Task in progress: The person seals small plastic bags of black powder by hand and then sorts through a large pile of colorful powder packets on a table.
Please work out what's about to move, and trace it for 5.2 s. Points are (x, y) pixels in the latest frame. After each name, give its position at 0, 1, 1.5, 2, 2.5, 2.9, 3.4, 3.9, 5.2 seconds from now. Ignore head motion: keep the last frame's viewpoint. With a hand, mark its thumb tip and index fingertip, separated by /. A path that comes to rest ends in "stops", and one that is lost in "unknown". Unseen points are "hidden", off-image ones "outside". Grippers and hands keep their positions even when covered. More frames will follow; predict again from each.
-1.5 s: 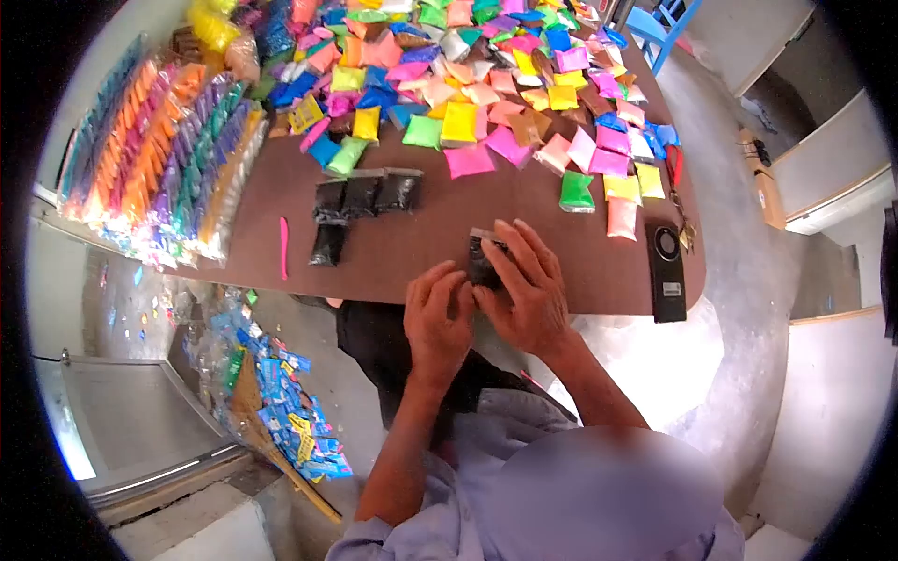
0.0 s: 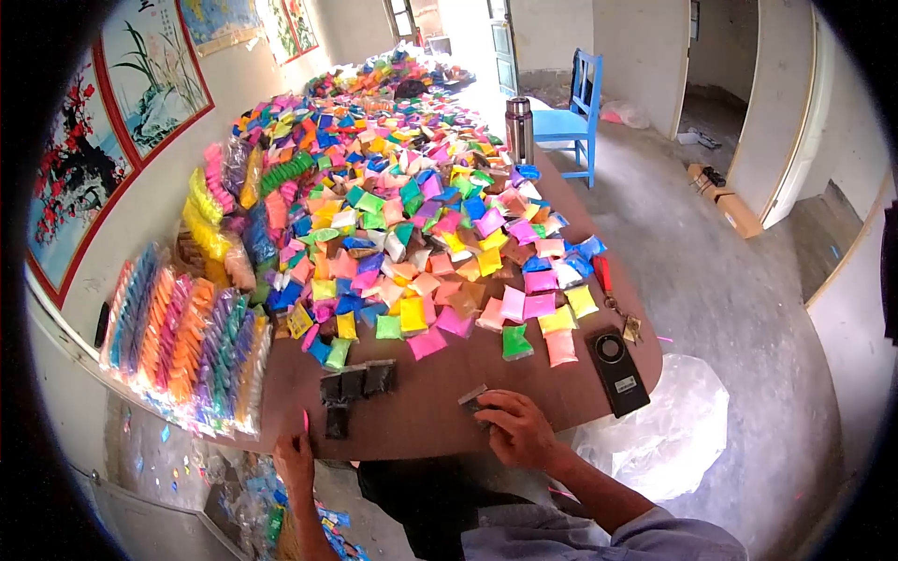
pink plastic sculpting tool: (306, 428) (301, 459) (467, 419) (460, 406) (465, 395) (458, 406) (452, 413) (455, 411) (458, 432)
left hand: (301, 435)/(296, 440) (301, 469)/(304, 469) (458, 425)/(456, 430) (451, 410)/(447, 414) (458, 397)/(451, 402) (455, 409)/(447, 416) (447, 418)/(443, 424) (449, 417)/(444, 422) (451, 439)/(447, 445)
right hand: (497, 428)/(482, 415) (487, 438)/(484, 414) (489, 440)/(482, 424) (487, 441)/(483, 425) (484, 441)/(481, 424) (485, 436)/(481, 420) (480, 435)/(480, 419) (480, 433)/(483, 418) (481, 421)/(482, 412)

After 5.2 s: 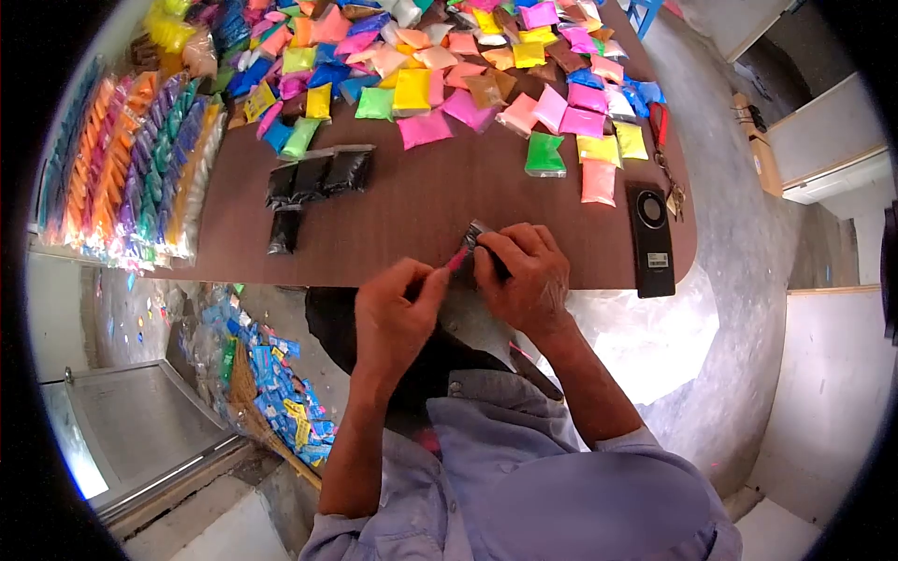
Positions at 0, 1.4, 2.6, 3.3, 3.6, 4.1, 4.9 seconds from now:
pink plastic sculpting tool: (455, 262) (437, 256) (447, 263) (438, 250) (422, 247) (424, 231) (399, 242)
small bag of black powder: (481, 245) (461, 258) (432, 248) stops
left hand: (437, 270)/(429, 278) (427, 265)/(419, 273) (439, 278)/(427, 283) (426, 264)/(416, 270) (415, 260)/(406, 266) (419, 242)/(409, 253) (392, 255)/(385, 264)
right hand: (483, 251)/(487, 239) (483, 273)/(487, 253) (458, 276)/(466, 238) (459, 274)/(468, 244) (459, 275)/(468, 245) (459, 275)/(469, 248) (466, 266)/(472, 247)

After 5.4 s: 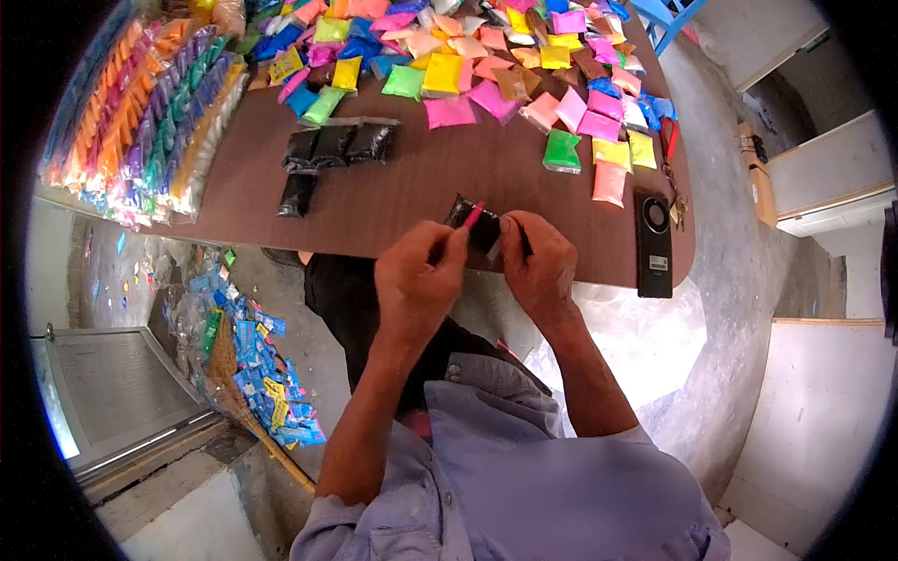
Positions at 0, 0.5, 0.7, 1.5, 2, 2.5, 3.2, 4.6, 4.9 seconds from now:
pink plastic sculpting tool: (471, 219) (457, 204) (491, 214) (459, 212) (459, 227) (463, 237) (446, 239) (353, 218) (237, 195)
left hand: (460, 232)/(451, 241) (451, 213)/(440, 220) (472, 218)/(459, 224) (447, 221)/(437, 227) (446, 238)/(436, 244) (443, 245)/(433, 250) (436, 255)/(426, 261) (346, 235)/(339, 244) (235, 210)/(236, 220)
right hand: (507, 222)/(509, 221) (499, 224)/(506, 227) (499, 226)/(506, 228) (495, 230)/(506, 238) (494, 230)/(506, 240) (497, 230)/(509, 242) (490, 230)/(488, 215) (463, 241)/(471, 209) (465, 260)/(463, 222)

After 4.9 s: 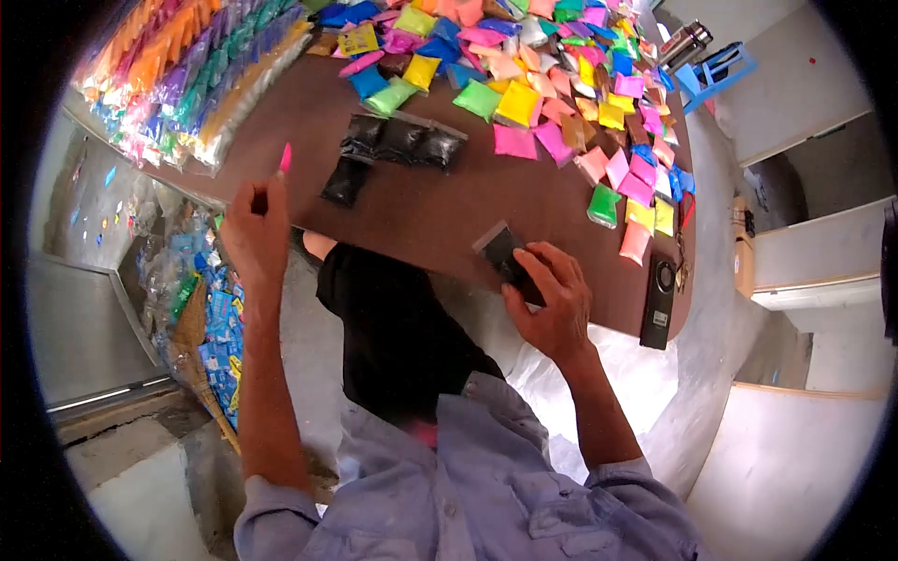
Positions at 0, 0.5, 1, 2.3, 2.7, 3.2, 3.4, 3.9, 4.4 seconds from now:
pink plastic sculpting tool: (285, 161) (268, 140) (273, 137) (286, 130) (286, 128) (285, 125) (285, 125) (282, 132) (291, 146)
small bag of black powder: (508, 261) (434, 235) (389, 197) stops
small bag of black powder: hidden hidden hidden (555, 47) (555, 41) (619, 21) (636, 35) (653, 57) (575, 210)
left hand: (280, 177)/(275, 188) (271, 155)/(262, 157) (272, 154)/(266, 162) (277, 147)/(271, 155) (277, 147)/(270, 155) (277, 141)/(272, 148) (278, 140)/(271, 148) (277, 141)/(269, 154) (282, 152)/(274, 154)
right hand: (511, 288)/(521, 254) (434, 266)/(435, 228) (384, 223)/(393, 192) (555, 68)/(561, 65) (570, 43)/(571, 41) (635, 30)/(629, 22) (649, 41)/(641, 33) (670, 68)/(662, 62) (578, 223)/(574, 202)

